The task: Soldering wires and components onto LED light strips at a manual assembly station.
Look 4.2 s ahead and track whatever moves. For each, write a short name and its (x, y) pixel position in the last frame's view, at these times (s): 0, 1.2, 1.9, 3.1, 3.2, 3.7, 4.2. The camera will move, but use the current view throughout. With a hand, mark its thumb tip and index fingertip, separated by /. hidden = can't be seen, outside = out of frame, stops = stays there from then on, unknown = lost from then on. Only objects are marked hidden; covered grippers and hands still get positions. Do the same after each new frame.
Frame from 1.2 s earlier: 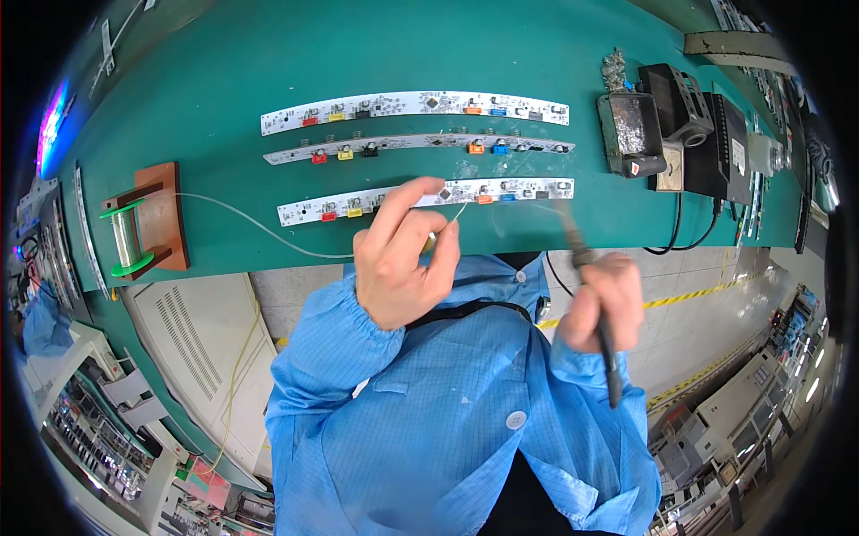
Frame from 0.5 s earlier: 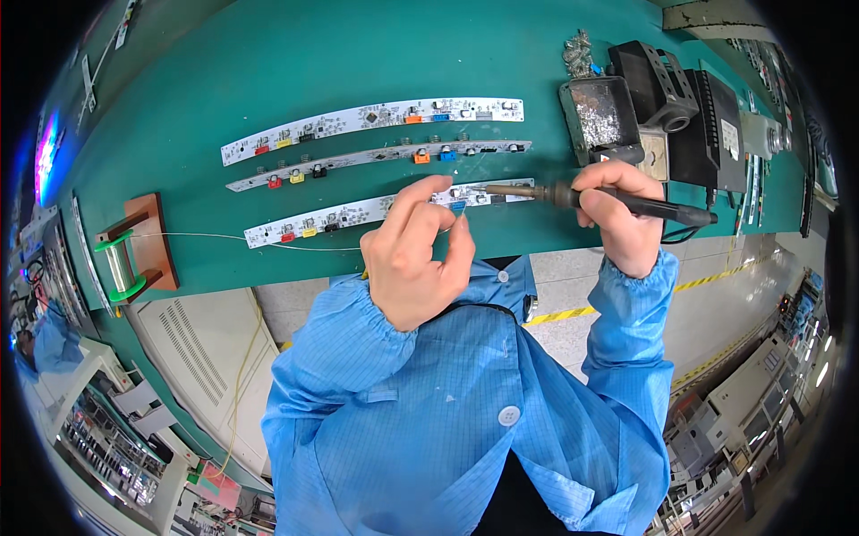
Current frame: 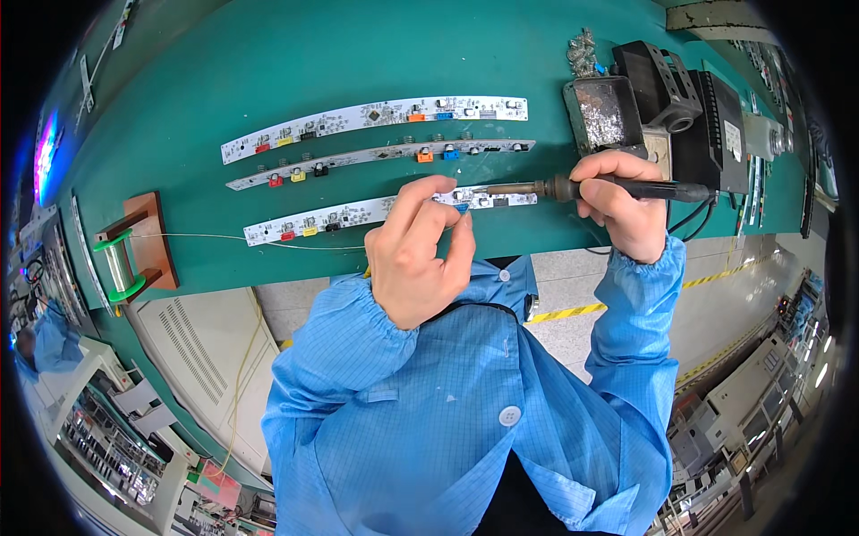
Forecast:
soldering iron: (593, 189) (624, 224) (580, 211) (583, 207) (583, 204) (588, 191) (605, 185)
white LED circuit strip: (381, 210) (381, 210) (372, 225) (392, 211) (391, 209) (395, 203) (394, 197)
solder wire: (295, 245) (276, 271) stops
left hand: (458, 220)/(453, 224) (434, 282)/(429, 270) (230, 260)/(230, 251) (255, 229)/(256, 216) (257, 225)/(255, 211) (264, 236)/(255, 213) (256, 240)/(238, 206)
right hand: (587, 186)/(573, 175) (614, 231)/(630, 203) (543, 212)/(576, 197) (553, 217)/(583, 206) (554, 216)/(582, 204) (560, 209)/(589, 180) (571, 203)/(606, 174)

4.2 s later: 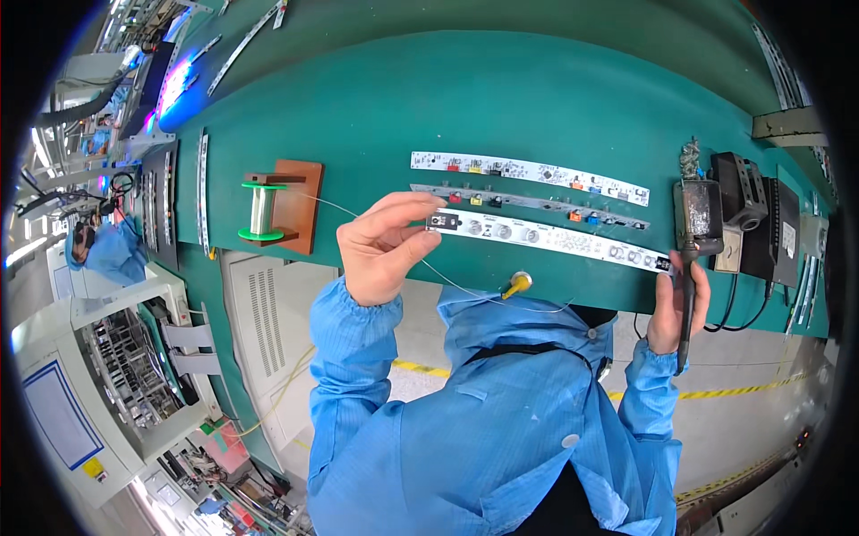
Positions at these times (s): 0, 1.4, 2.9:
soldering iron: (689, 268) (686, 283) (642, 263)
white LED circuit strip: (557, 240) (558, 245) outside
greyish LED circuit strip: (534, 204) (534, 204) (527, 239)
left hand: (435, 239)/(434, 206) (414, 239)/(415, 207) (493, 231)/(504, 223)
right hand: (661, 279)/(690, 260) (652, 289)/(688, 271) (624, 266)/(643, 242)

